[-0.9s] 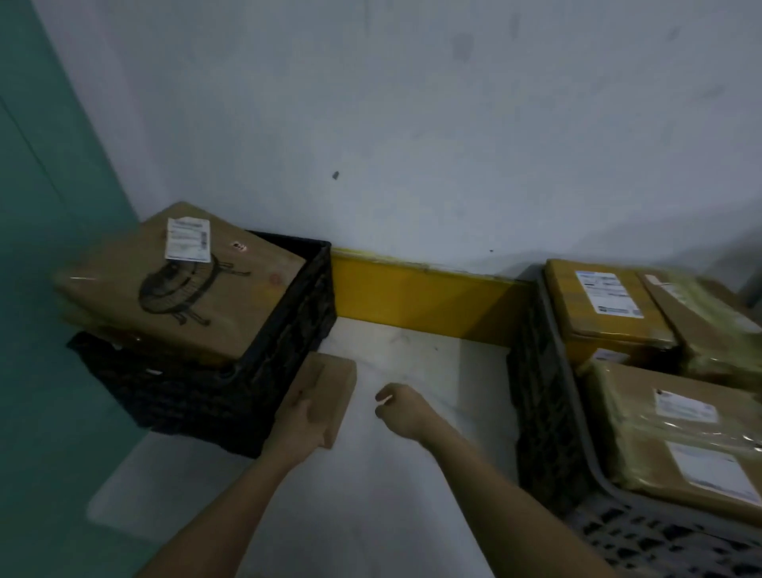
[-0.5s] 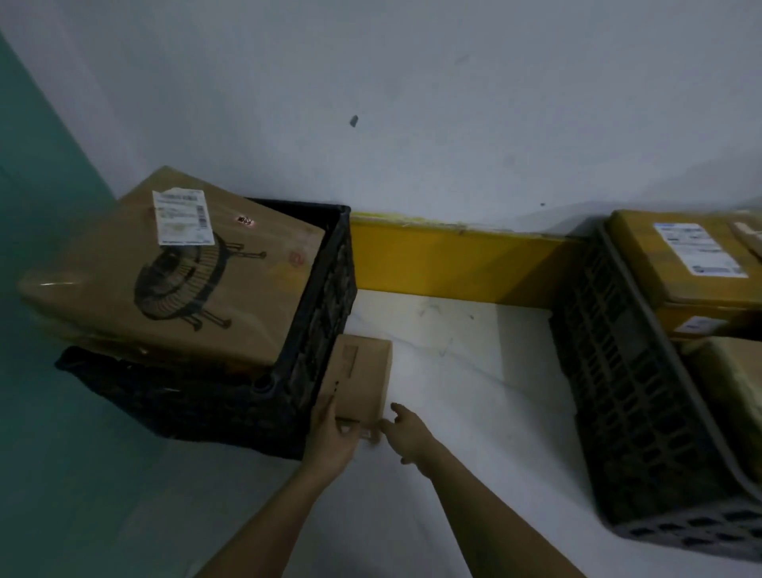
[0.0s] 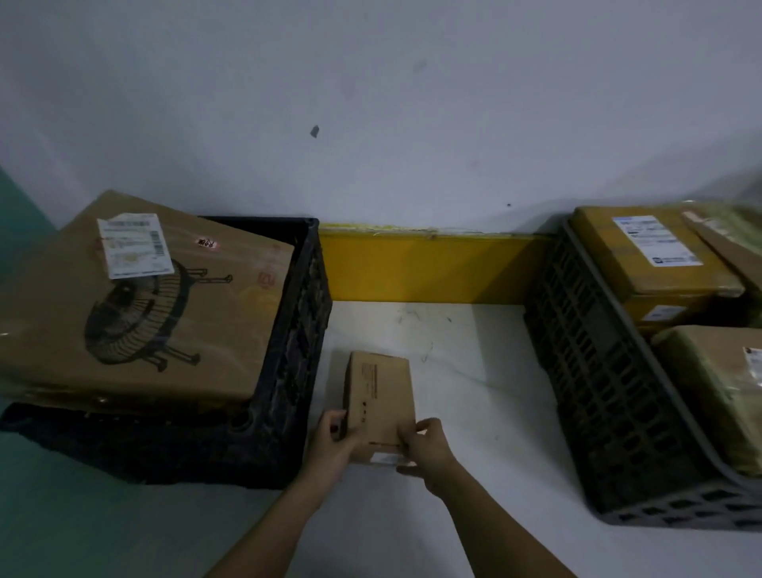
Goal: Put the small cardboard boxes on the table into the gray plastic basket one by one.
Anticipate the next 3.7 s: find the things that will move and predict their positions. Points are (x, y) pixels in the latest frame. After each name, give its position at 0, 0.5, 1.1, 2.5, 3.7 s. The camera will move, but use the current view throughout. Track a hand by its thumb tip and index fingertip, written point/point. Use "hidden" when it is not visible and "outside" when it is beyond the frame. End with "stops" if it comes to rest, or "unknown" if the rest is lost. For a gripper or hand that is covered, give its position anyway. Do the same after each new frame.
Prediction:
small brown cardboard box: (380, 405) (421, 321) (446, 316) (631, 192) (708, 226)
left hand: (363, 427)/(354, 414) (426, 375)/(394, 320) (424, 340)/(406, 312) (613, 217)/(573, 189) (644, 305)/(605, 291)
right hand: (401, 425)/(412, 428) (423, 331)/(434, 323) (488, 337)/(470, 328) (657, 245)/(671, 219) outside/(752, 224)

